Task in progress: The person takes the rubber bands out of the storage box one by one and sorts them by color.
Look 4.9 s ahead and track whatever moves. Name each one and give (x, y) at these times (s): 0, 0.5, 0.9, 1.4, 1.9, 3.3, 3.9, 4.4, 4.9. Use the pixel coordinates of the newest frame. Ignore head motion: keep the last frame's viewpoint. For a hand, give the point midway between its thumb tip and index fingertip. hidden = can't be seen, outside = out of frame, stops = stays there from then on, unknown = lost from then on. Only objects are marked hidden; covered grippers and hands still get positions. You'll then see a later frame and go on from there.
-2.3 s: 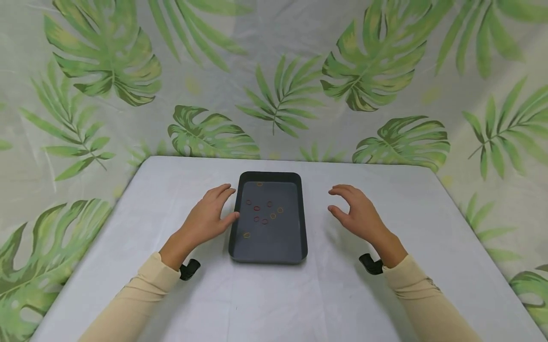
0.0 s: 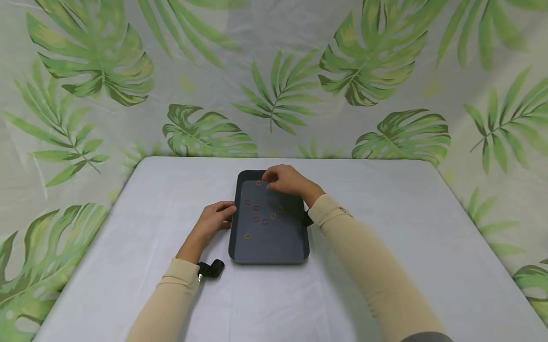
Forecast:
red rubber band: (248, 201) (248, 201) (248, 201) (248, 201) (249, 202) (268, 184) (298, 183) (311, 180) (319, 184)
right hand: (269, 183) (260, 188) (252, 195) (251, 198) (251, 200) (273, 182) (302, 181) (315, 179) (322, 180)

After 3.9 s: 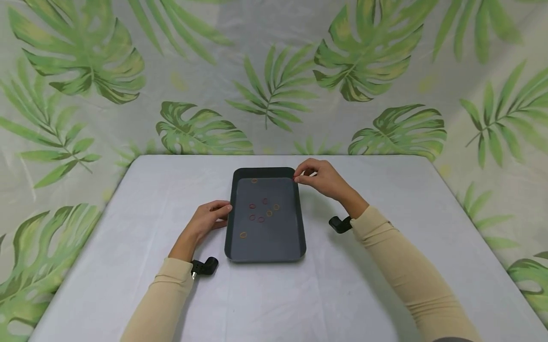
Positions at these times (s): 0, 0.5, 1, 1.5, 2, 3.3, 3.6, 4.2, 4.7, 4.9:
red rubber band: (294, 181) (307, 178) (315, 181) (310, 187) stops
right hand: (297, 179) (311, 177) (319, 178) (314, 182) (313, 184) (304, 172) (280, 170) (260, 181) stops

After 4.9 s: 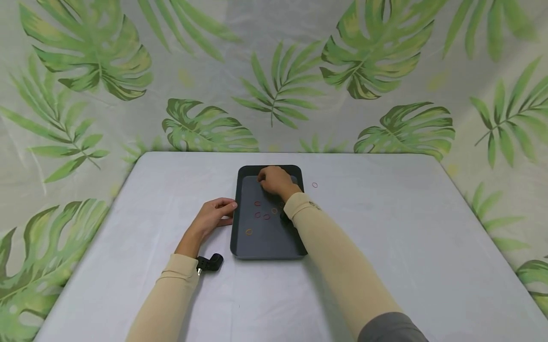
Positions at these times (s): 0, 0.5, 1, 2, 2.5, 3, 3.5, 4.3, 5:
yellow rubber band: (259, 180) (260, 179) (261, 181) (258, 182) (264, 174) (284, 185) (321, 186) (317, 198) (318, 201)
right hand: (263, 180) (264, 178) (264, 182) (262, 180) (268, 174) (289, 184) (325, 185) (322, 196) (321, 200)

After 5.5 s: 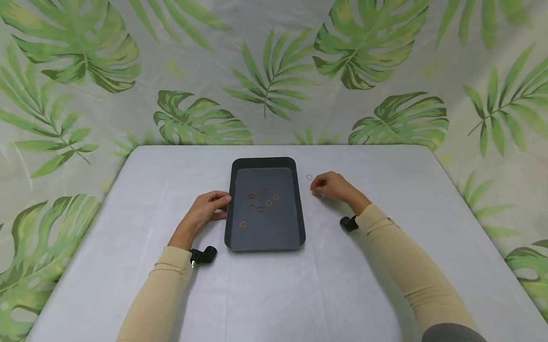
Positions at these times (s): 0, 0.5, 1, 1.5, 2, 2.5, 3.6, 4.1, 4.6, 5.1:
yellow rubber band: (276, 197) (276, 197) (276, 197) (276, 197) (276, 197) (275, 197) (274, 196) (282, 186) (309, 184) (322, 182)
right hand: (315, 191) (301, 181) (269, 179) (277, 187) (278, 195) (279, 196) (277, 195) (286, 187) (313, 183) (327, 182)

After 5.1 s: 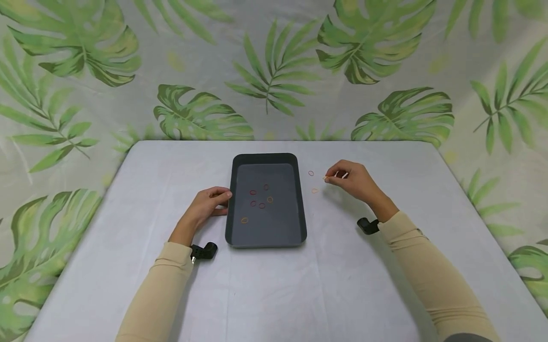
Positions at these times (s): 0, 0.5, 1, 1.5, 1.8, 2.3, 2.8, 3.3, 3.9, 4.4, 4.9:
yellow rubber band: (325, 179) (328, 178) (329, 177) (327, 175) (323, 181) (322, 192) stops
right hand: (329, 179) (332, 177) (333, 176) (331, 173) (326, 179) (325, 190) (325, 191) (325, 189) (324, 186) (287, 190) (276, 196)

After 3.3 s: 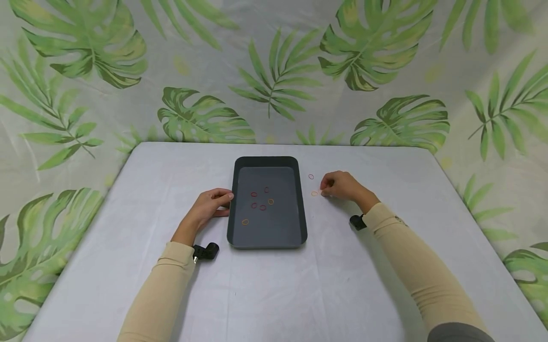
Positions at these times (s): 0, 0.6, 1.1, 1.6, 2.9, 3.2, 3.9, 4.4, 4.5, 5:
yellow rubber band: (271, 201) (271, 201) (271, 201) (271, 201) (272, 201) (271, 196) (291, 186) (314, 182) (320, 184) (333, 188)
right hand: (325, 192) (324, 188) (288, 192) (277, 198) (275, 200) (274, 196) (294, 186) (317, 182) (320, 183) (333, 186)

